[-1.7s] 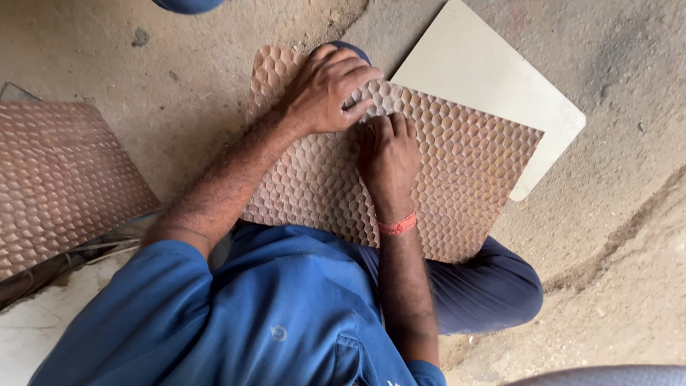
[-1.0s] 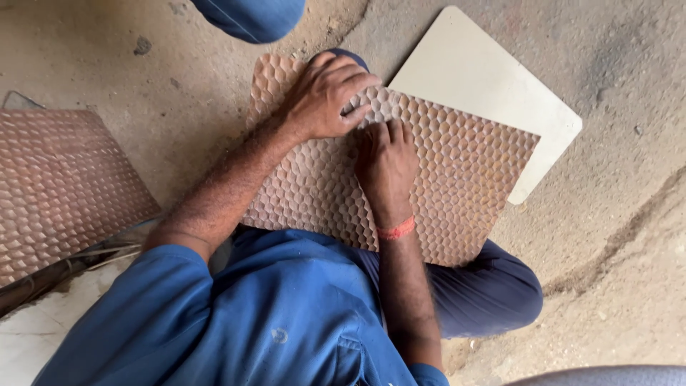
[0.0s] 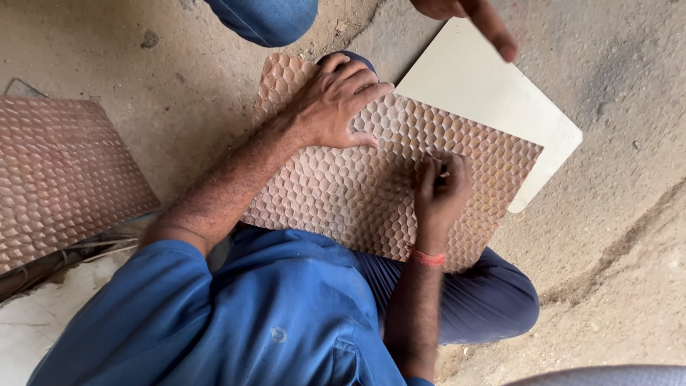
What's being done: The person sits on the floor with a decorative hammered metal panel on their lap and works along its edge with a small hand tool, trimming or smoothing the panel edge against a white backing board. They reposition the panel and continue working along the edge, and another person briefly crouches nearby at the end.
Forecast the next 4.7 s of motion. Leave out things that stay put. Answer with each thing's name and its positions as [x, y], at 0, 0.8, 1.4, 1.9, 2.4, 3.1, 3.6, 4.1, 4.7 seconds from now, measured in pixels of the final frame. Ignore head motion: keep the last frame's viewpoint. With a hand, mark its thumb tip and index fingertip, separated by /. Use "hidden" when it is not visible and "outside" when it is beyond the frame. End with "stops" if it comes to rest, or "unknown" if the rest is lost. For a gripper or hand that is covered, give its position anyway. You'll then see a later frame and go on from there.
small thin metal blade: [433, 154] [537, 185] [501, 179] [449, 144] [388, 103] [393, 94] [392, 92] hidden hidden
left hand: [373, 152]/[386, 84] [370, 115]/[390, 100] [379, 136]/[385, 110] [385, 134]/[388, 89] [383, 136]/[387, 85] [386, 138]/[386, 89] [386, 135]/[386, 86] [384, 136]/[385, 89] [383, 133]/[385, 83]
right hand: [432, 157]/[431, 159] [528, 180]/[528, 186] [498, 183]/[495, 185] [483, 153]/[483, 151] [389, 112]/[399, 104] [405, 119]/[399, 101] [403, 116]/[396, 97] [399, 117]/[400, 95] [422, 109]/[418, 102]

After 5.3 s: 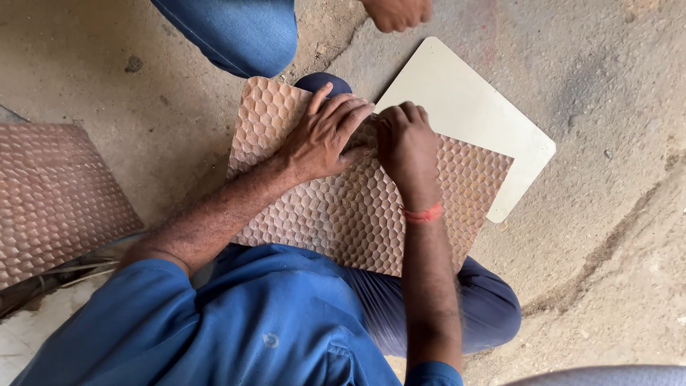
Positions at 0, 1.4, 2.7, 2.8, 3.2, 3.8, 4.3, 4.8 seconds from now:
copper-coloured hammered panel: [368, 183] [351, 215] [348, 210] [347, 210] [348, 210] [348, 187] [373, 175] [366, 179]
left hand: [368, 153]/[369, 105] [369, 159]/[371, 109] [367, 161]/[369, 110] [366, 160]/[369, 109] [365, 158]/[366, 110] [362, 144]/[363, 100] [373, 145]/[376, 91] [371, 113]/[358, 109]
right hand: [375, 125]/[383, 117] [373, 127]/[380, 126] [368, 134]/[381, 128] [365, 132]/[381, 128] [369, 129]/[381, 127] [370, 117]/[377, 121] [388, 128]/[388, 123] [462, 154]/[466, 163]

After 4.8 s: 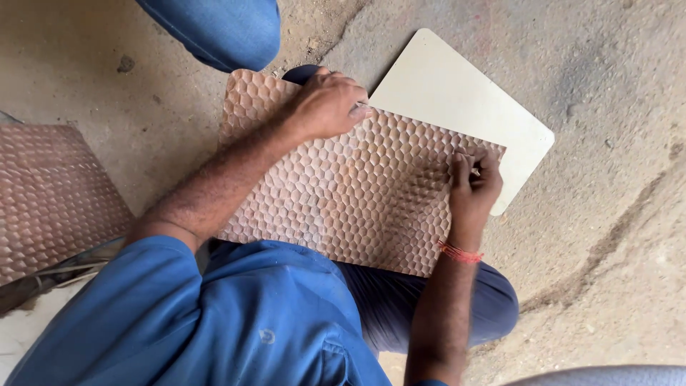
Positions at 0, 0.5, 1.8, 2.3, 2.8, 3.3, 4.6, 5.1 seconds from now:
copper-coloured hammered panel: [359, 180] [370, 194] [406, 168] [386, 180] [379, 191] [380, 192] [385, 199] [380, 194]
small thin metal blade: [463, 152] [512, 161] [435, 138] [395, 115] [392, 120] [385, 120] hidden hidden
left hand: [365, 114]/[352, 110] [373, 123]/[373, 117] [440, 159]/[428, 129] [405, 121]/[401, 117] [387, 127]/[385, 122] [376, 124]/[382, 120] [397, 129]/[406, 123] [397, 130]/[403, 123]
right hand: [457, 155]/[461, 164] [511, 163]/[516, 165] [425, 167]/[459, 140] [496, 155]/[502, 152] [481, 154]/[480, 156] [481, 152]/[482, 154] [665, 184]/outside [524, 163]/[505, 160]

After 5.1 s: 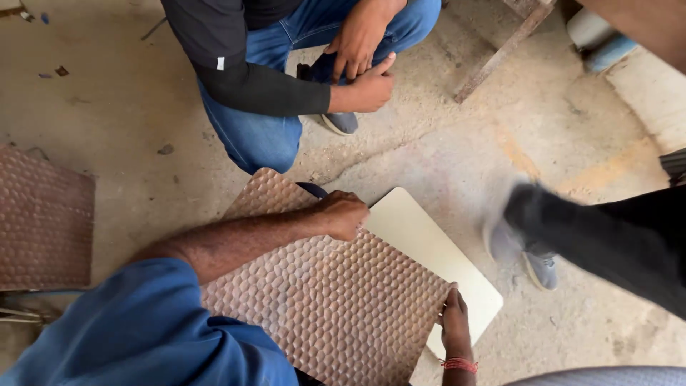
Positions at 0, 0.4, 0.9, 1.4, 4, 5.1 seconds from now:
left hand: [346, 228]/[352, 224] [342, 224]/[353, 219] [344, 225]/[353, 221] [344, 222]/[355, 217] [349, 235]/[352, 229] [335, 190]/[335, 185]
right hand: [452, 284]/[438, 283] [446, 282]/[427, 279] [447, 286]/[429, 284] [447, 282]/[431, 283] [512, 374]/[520, 358] [453, 307]/[440, 311]

